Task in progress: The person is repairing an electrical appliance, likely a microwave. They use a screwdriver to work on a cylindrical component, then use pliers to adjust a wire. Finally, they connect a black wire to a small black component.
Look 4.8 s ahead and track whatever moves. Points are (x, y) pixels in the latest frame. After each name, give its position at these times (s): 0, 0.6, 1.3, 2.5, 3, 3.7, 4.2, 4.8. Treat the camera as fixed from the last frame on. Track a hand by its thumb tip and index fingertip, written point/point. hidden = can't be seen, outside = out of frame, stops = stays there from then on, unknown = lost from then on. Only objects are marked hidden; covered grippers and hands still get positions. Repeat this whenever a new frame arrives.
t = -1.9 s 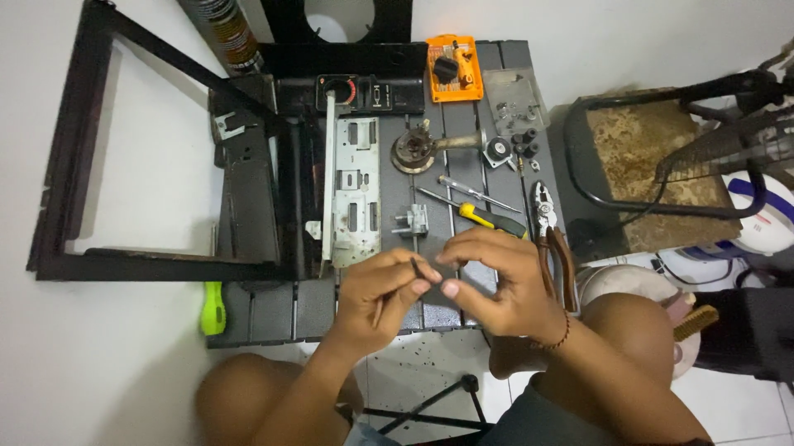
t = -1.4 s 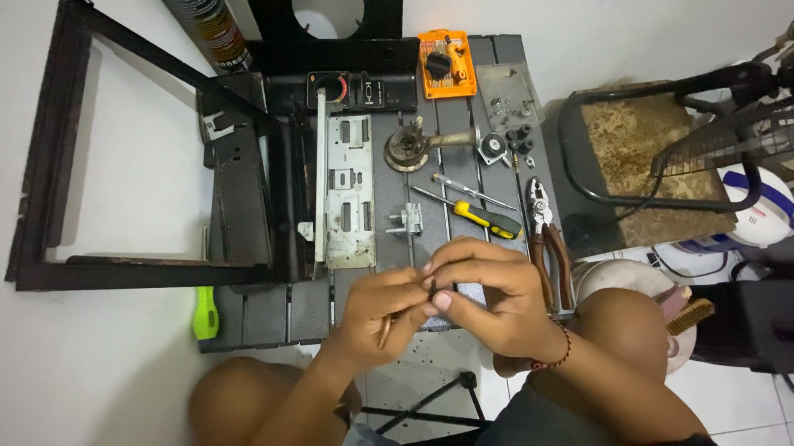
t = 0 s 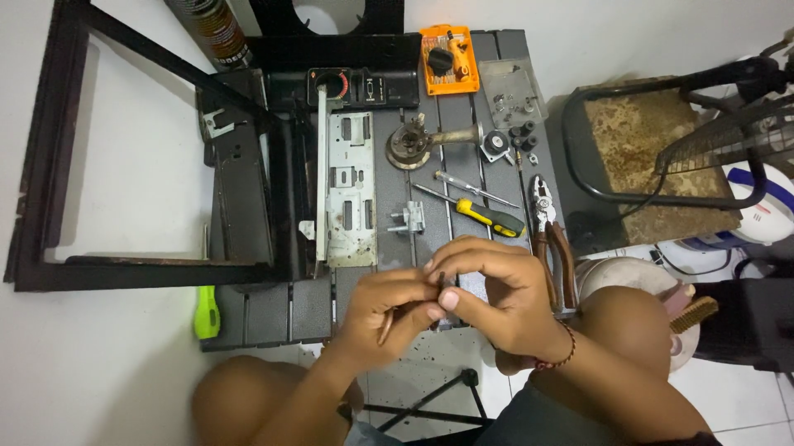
small piezo igniter with black wire: (440, 290) (368, 261) (386, 282) (392, 299) (391, 295) (389, 294) (367, 218) (397, 240)
short thin brass rod: (386, 327) hidden hidden hidden hidden hidden (335, 267) (330, 271)
left hand: (445, 309)/(450, 307) (341, 236)/(358, 234) (357, 242)/(375, 241) (377, 253)/(396, 260) (366, 249)/(386, 255) (366, 248)/(385, 253) (376, 232)/(378, 224) (381, 234)/(376, 214)
right hand: (438, 292)/(436, 282) (443, 238)/(411, 240) (412, 310)/(403, 276) (399, 331)/(424, 322) (409, 320)/(435, 310) (410, 315)/(433, 312) (482, 237)/(491, 181) (412, 293)/(410, 249)

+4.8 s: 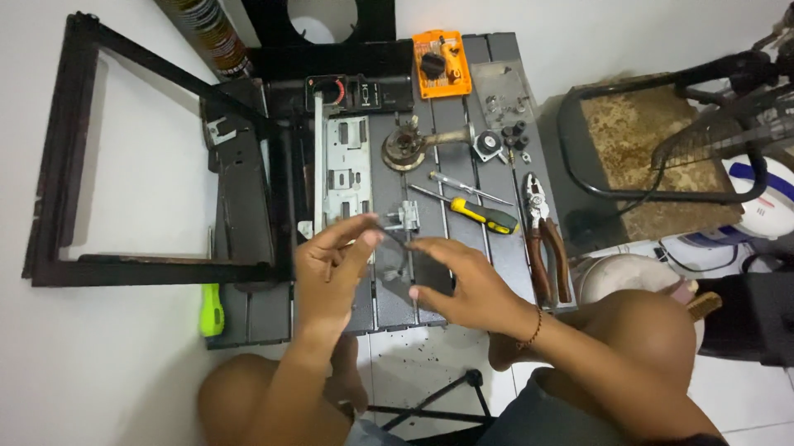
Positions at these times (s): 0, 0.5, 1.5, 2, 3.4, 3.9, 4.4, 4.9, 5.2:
small piezo igniter with black wire: (395, 239) (412, 244) (420, 251) (391, 233) (397, 244) (396, 258) (396, 265) (406, 292) (403, 307)
short thin brass rod: (330, 270) (310, 277) hidden hidden (358, 289) (359, 299) (362, 301) (329, 324) (328, 332)
left hand: (378, 234)/(374, 214) (340, 229)/(334, 222) (411, 270)/(406, 274) (400, 254)/(408, 246) (416, 263)/(420, 253) (420, 277)/(427, 273) (421, 282)/(428, 281) (374, 299)/(389, 289) (382, 313)/(401, 298)
right hand: (411, 291)/(408, 248) (497, 197)/(492, 199) (471, 224)/(472, 225) (439, 283)/(418, 263) (427, 286)/(426, 269) (419, 317)/(430, 282) (420, 314)/(436, 276) (453, 327)/(449, 279) (462, 323)/(438, 292)

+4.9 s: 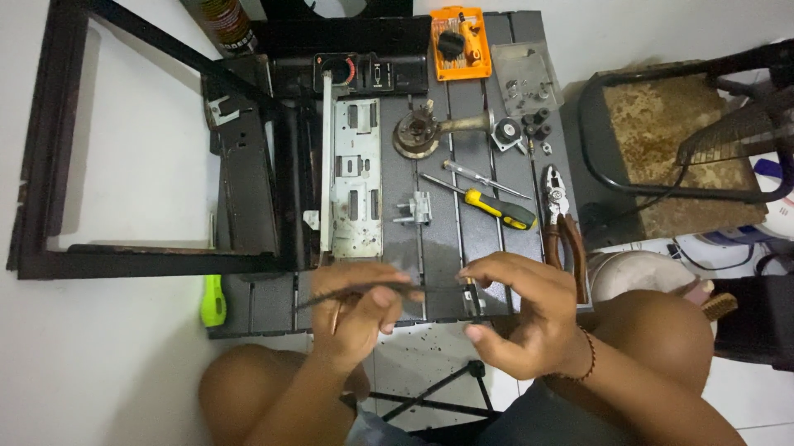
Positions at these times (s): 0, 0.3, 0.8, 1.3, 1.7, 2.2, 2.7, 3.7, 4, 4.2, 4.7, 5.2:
small piezo igniter with black wire: (419, 287) (416, 304) (420, 295) (405, 256) (407, 259) (412, 255) (411, 254) (408, 249) (408, 247) (410, 247) (412, 245) (411, 252)
short thin brass rod: (336, 318) (335, 327) (336, 320) (367, 308) (363, 304) (366, 305) (368, 305) (371, 306) (372, 304) (374, 303) (378, 306) (371, 309)
left hand: (384, 294)/(400, 284) (392, 310)/(413, 294) (390, 299)/(406, 286) (435, 291)/(437, 284) (433, 278)/(437, 276) (434, 283)/(439, 285) (433, 280)/(440, 280) (426, 273)/(436, 269) (429, 266)/(438, 261) (428, 268)/(438, 264) (430, 272)/(439, 265) (430, 276)/(443, 273)
right hand: (468, 326)/(465, 275) (478, 323)/(452, 288) (489, 326)/(449, 318) (479, 319)/(435, 312) (475, 310)/(427, 308) (464, 328)/(419, 324) (442, 332)/(418, 322) (424, 300)/(436, 275) (424, 306)/(436, 280) (426, 307)/(439, 279) (431, 298)/(449, 272) (431, 302)/(448, 276)

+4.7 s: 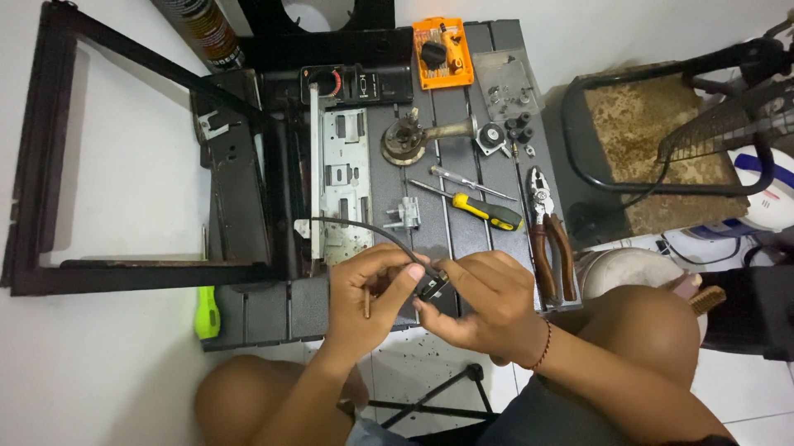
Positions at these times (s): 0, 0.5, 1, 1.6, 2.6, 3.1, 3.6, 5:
small piezo igniter with black wire: (399, 244) (398, 250) (396, 261) (432, 276) (417, 290) (423, 289) (425, 287) (465, 222)
short thin brass rod: (367, 304) (361, 306) (360, 317) (360, 317) (346, 309) (352, 311) (346, 301) (383, 295)
left hand: (417, 268)/(425, 262) (416, 272)/(429, 269) (414, 282)/(423, 278) (425, 291)/(415, 301) (410, 283)/(417, 279) (411, 275)/(413, 270) (403, 264)/(411, 253) (423, 276)/(425, 264)
right hand: (420, 295)/(436, 269) (420, 298)/(434, 271) (425, 328)/(435, 270) (435, 288)/(440, 296) (426, 301)/(423, 307) (429, 289)/(425, 300) (431, 292)/(422, 300) (462, 232)/(460, 230)

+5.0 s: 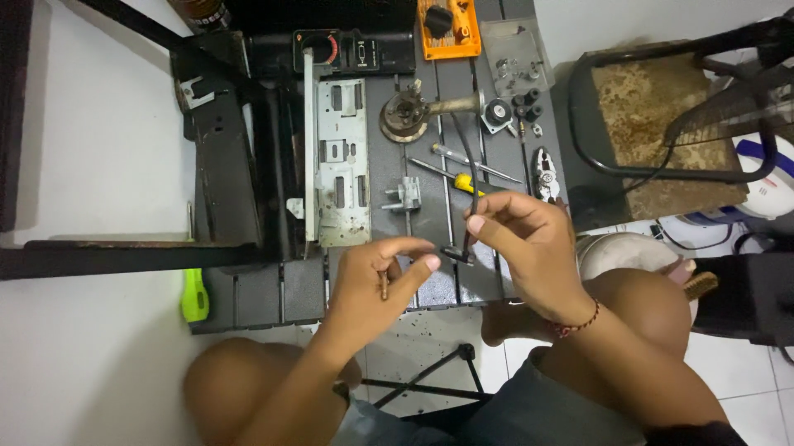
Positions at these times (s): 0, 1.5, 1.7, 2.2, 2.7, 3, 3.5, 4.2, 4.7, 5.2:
small piezo igniter with black wire: (474, 208) (476, 221) (477, 223) (478, 215) (471, 214) (471, 216) (438, 203) (417, 210) (410, 206) (405, 211)
short thin brass rod: (383, 285) (390, 298) (389, 296) (387, 291) (385, 286) (385, 287) (384, 292) (375, 271) (365, 269) (365, 270)
left hand: (426, 266)/(428, 252) (449, 291)/(454, 264) (439, 287)/(459, 277) (435, 271)/(452, 279) (444, 268)/(458, 269) (443, 270)/(456, 272) (426, 254)/(427, 242) (425, 241)/(420, 226) (419, 242)/(418, 228) (428, 245)/(425, 235)
right hand: (470, 219)/(468, 217) (463, 233)/(462, 237) (468, 230)/(468, 235) (466, 224)/(468, 230) (459, 226)/(463, 231) (460, 227)/(464, 232) (464, 220)/(453, 218) (441, 242)/(444, 230) stops

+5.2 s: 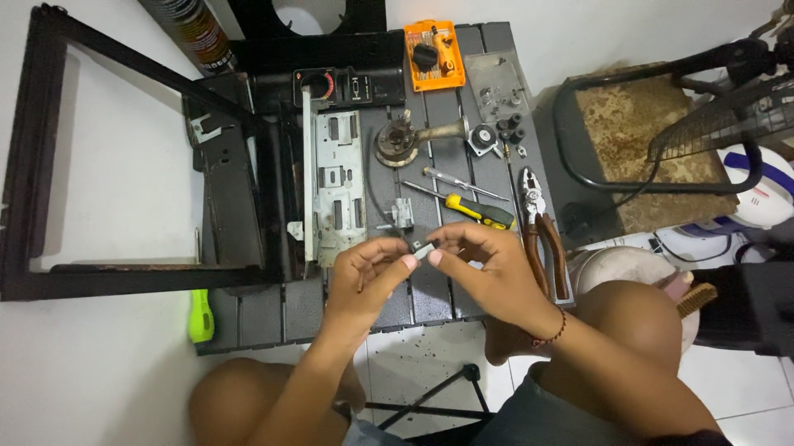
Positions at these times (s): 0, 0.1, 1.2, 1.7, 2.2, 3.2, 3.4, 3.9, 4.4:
small piezo igniter with black wire: (395, 227) (391, 228) (393, 237) (398, 235) (393, 242) (382, 237) (382, 232) (396, 223) (396, 226)
short thin brass rod: (360, 282) (361, 282) (374, 292) (380, 296) (376, 291) (381, 326) (371, 286) (374, 287) (376, 291)
left hand: (417, 257)/(415, 248) (415, 255)/(414, 247) (415, 263)/(412, 260) (433, 273)/(423, 260) (423, 263)/(421, 259) (410, 257)/(410, 248) (417, 260)/(412, 251) (417, 266)/(417, 259) (417, 271)/(420, 264)
right hand: (429, 255)/(428, 239) (427, 257)/(426, 235) (421, 272)/(434, 241) (425, 267)/(440, 240) (423, 267)/(431, 237) (407, 272)/(411, 251) (413, 277)/(417, 240) (411, 271)/(415, 261) (417, 275)/(426, 277)

